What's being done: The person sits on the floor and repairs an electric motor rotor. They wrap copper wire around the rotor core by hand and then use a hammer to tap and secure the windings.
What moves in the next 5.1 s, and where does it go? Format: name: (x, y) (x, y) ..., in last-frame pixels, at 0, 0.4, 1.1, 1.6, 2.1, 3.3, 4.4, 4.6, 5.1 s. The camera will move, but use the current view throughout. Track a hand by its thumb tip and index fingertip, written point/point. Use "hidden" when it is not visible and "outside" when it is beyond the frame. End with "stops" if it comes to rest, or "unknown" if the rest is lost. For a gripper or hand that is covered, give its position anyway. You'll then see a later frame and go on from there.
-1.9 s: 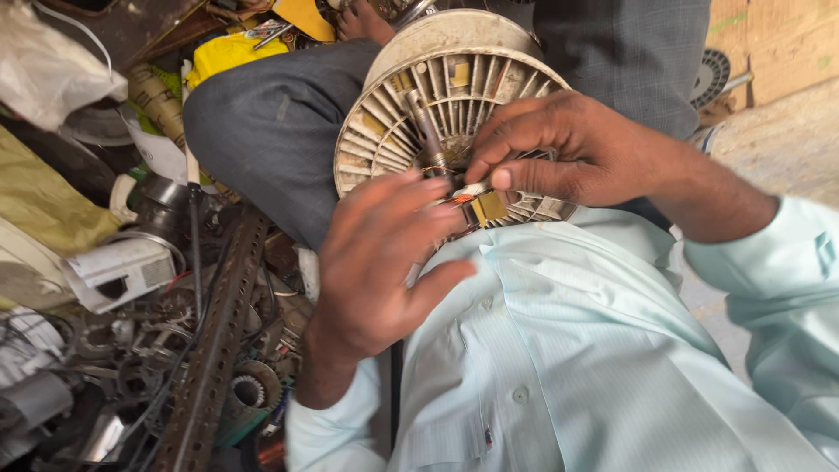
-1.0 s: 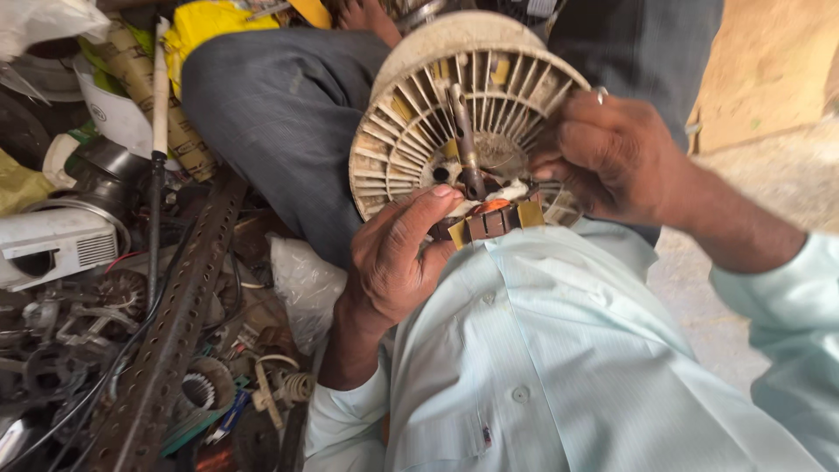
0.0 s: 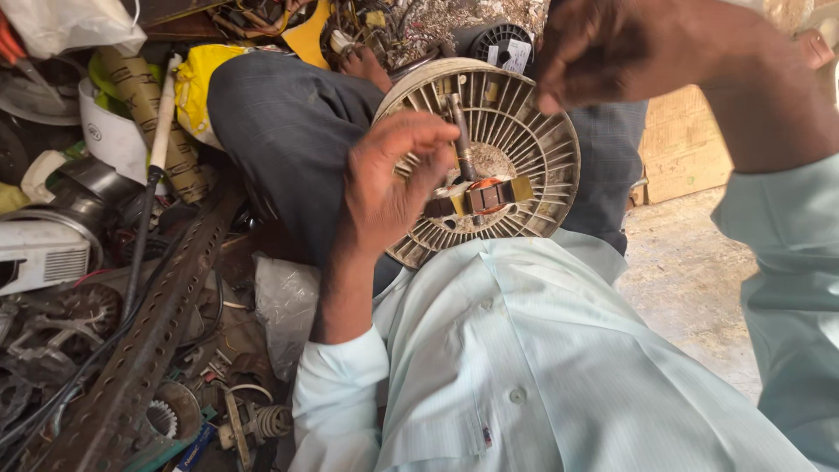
motor rotor with shaft and copper windings: (477, 195) (491, 193) (478, 189) (478, 198) (488, 197) (478, 187) (519, 160) (524, 152) (506, 150)
round cream ribbed plastic fan base: (472, 163) (472, 163) (472, 163) (472, 163) (472, 163) (472, 163) (472, 163) (472, 163) (502, 159)
left hand: (456, 151)/(456, 128) (505, 220)/(470, 146) (483, 137)/(479, 132) (501, 242)/(492, 238) (468, 166)/(454, 167) (502, 222)/(487, 225) (507, 170)/(507, 163) (516, 168)/(511, 154) (472, 142)/(449, 95)
right hand: (552, 102)/(541, 95) (485, 44)/(491, 46) (550, 196)/(533, 180) (510, 178)/(498, 168) (529, 66)/(539, 62) (503, 156)/(477, 139) (537, 165)/(541, 154) (534, 155)/(540, 141) (566, 128)/(576, 69)

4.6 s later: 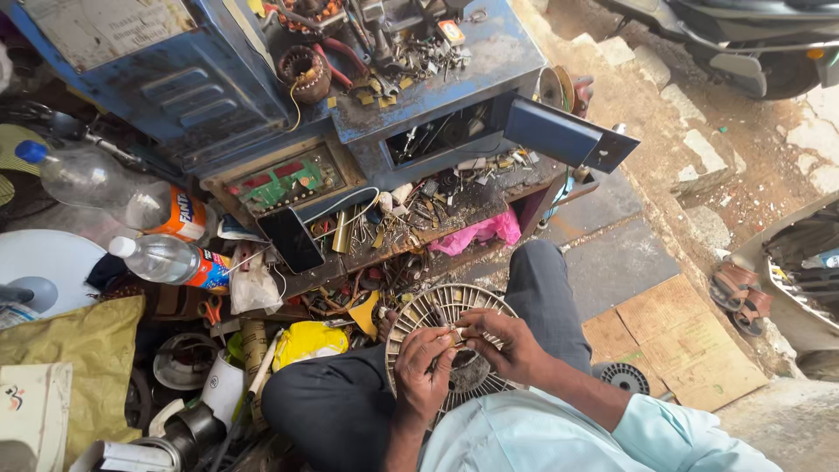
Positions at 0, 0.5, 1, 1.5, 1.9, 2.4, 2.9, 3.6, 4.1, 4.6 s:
motor rotor with shaft and copper windings: (459, 338) (453, 344) (453, 346) (447, 355) (451, 358) (444, 365) (446, 367) (450, 361) (429, 356) (432, 351)
round cream ribbed plastic fan base: (456, 346) (459, 358) (456, 360) (451, 368) (449, 373) (449, 375) (453, 377) (441, 371) (394, 349) (394, 349)
left hand: (456, 348)/(447, 336) (427, 338)/(409, 314) (452, 296)/(426, 293) (445, 305)/(419, 306) (444, 311)/(418, 312) (441, 311)/(416, 316) (440, 315)/(417, 315) (229, 402)/(199, 407) (421, 372)/(415, 366) (417, 364)/(414, 356)
right hand: (469, 342)/(468, 331) (487, 326)/(484, 294) (505, 327)/(491, 335) (505, 379)/(499, 361) (526, 340)/(517, 316) (456, 332)/(437, 327) (446, 333)/(436, 338) (458, 307)/(449, 307) (451, 345)/(451, 331) (450, 345)/(446, 319)

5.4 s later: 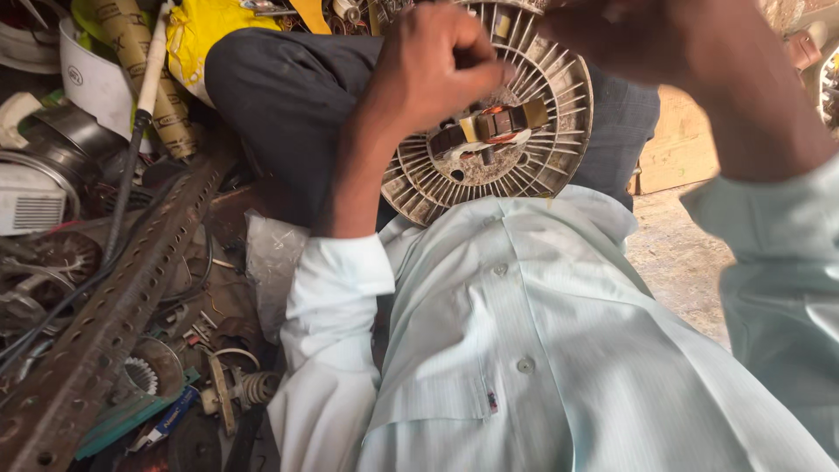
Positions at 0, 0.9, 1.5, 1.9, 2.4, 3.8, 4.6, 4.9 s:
motor rotor with shaft and copper windings: (488, 128) (478, 127) (484, 151) (501, 150) (482, 127) (491, 140) (484, 156) (483, 143)
left hand: (505, 64)/(486, 62) (496, 81)/(482, 63) (518, 93)/(494, 82) (505, 202)/(499, 191) (496, 186)/(503, 169) (495, 181)/(492, 188) (444, 169)/(439, 153) (441, 162)/(438, 153)
right hand: (568, 35)/(573, 15) (559, 146)/(570, 146) (575, 59)/(577, 49) (505, 102)/(480, 102) (535, 177)/(529, 163) (484, 79)/(472, 65) (533, 164)/(530, 142) (529, 157)/(528, 136)

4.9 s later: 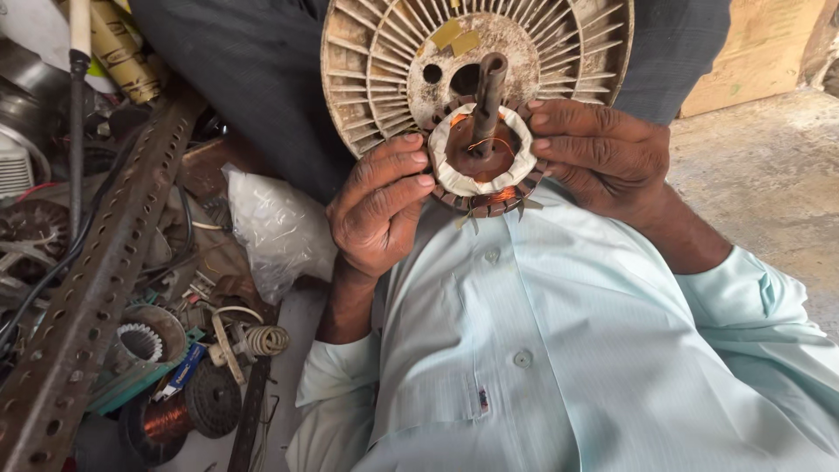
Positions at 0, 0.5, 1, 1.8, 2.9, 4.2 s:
motor rotor with shaft and copper windings: (482, 157) (491, 145) (506, 179) (507, 183) (509, 184) (485, 199)
left hand: (431, 182)/(426, 178) (432, 168)/(422, 148) (485, 207)/(489, 197) (492, 194)/(485, 179) (518, 164)/(485, 160) (461, 229)/(451, 222)
right hand: (540, 169)/(540, 147) (553, 146)/(549, 118) (492, 151)/(453, 140) (582, 282)/(545, 254) (578, 53)/(564, 27) (540, 24)/outside

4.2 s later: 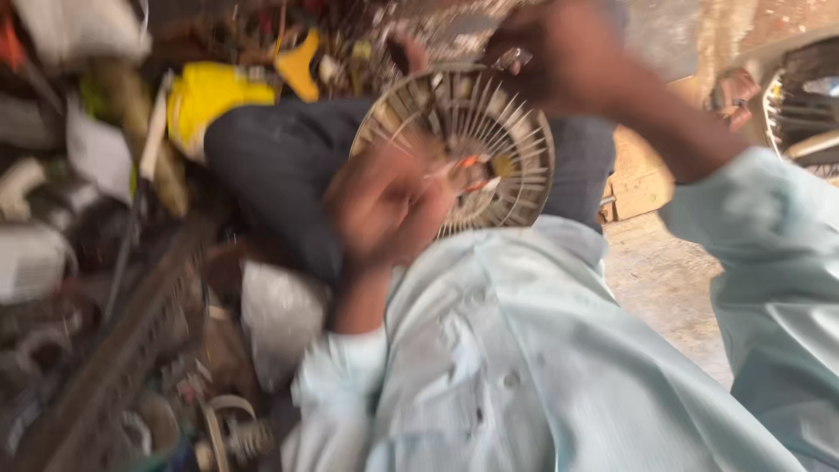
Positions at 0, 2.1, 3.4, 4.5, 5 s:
motor rotor with shaft and copper windings: (467, 170) (468, 150) (482, 164) (474, 160) (475, 163)
left hand: (451, 196)/(443, 192) (474, 129)/(456, 130) (479, 166)/(459, 162) (487, 207)/(485, 194) (490, 116)/(478, 105)

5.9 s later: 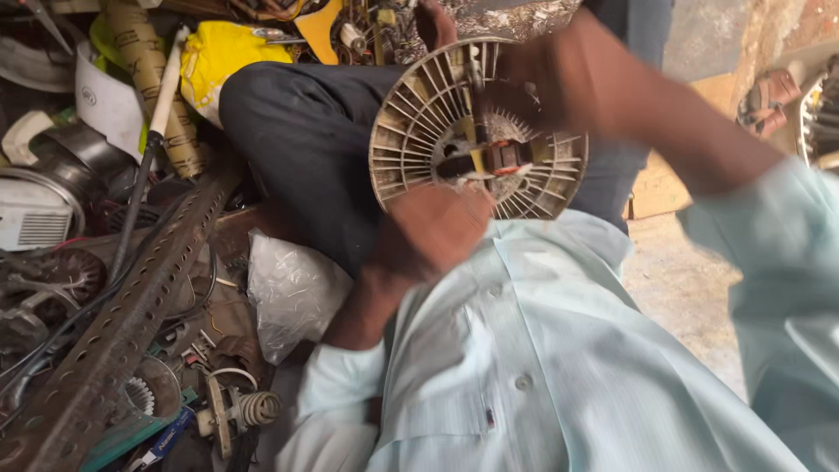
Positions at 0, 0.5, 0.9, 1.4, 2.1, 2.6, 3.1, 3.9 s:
motor rotor with shaft and copper windings: (490, 157) (501, 141) (492, 137) (503, 139) (507, 138) (499, 145) (491, 151) (483, 141)
left hand: (491, 200)/(488, 196) (492, 174)/(490, 159) (502, 92)/(483, 92) (486, 144)/(469, 143) (493, 119)/(473, 113) (500, 197)/(491, 192) (463, 175)/(452, 157) (468, 168)/(466, 148)
right hand: (511, 115)/(509, 103) (533, 222)/(528, 216) (561, 106)/(562, 96) (516, 66)/(511, 56) (511, 78)/(515, 69) (511, 82)/(511, 62) (564, 70)/(580, 26) (498, 159)/(508, 131)

